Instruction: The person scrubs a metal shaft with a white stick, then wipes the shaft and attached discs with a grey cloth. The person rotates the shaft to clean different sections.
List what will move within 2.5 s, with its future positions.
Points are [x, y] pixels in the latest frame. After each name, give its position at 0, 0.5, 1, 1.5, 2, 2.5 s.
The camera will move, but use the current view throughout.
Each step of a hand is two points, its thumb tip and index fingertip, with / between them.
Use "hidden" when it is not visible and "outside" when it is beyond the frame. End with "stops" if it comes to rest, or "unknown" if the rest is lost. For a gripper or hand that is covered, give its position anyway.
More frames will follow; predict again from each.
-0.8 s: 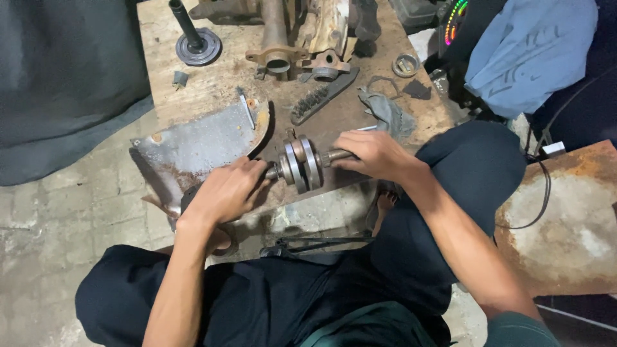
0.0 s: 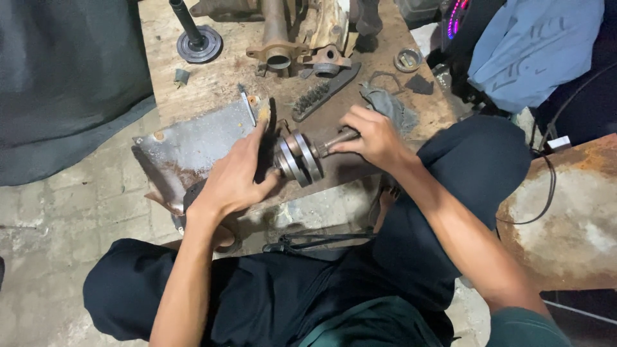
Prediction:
metal crankshaft with discs: [300, 159] [311, 162] stops
grey cloth: [391, 110] [392, 109] [392, 108] [421, 94] [427, 104] [427, 104]
thin white stick: [365, 123] [365, 123] [365, 123] [365, 123] [374, 110] [383, 150]
left hand: [281, 176]/[269, 126] [324, 186]/[311, 121] [324, 185]/[313, 132] [325, 185]/[318, 136] [323, 186]/[317, 136] [324, 183]/[313, 132]
right hand: [330, 149]/[343, 128] [369, 108]/[364, 100] [403, 106]/[402, 95] [417, 106]/[433, 88] [381, 123]/[383, 116] [364, 137]/[354, 147]

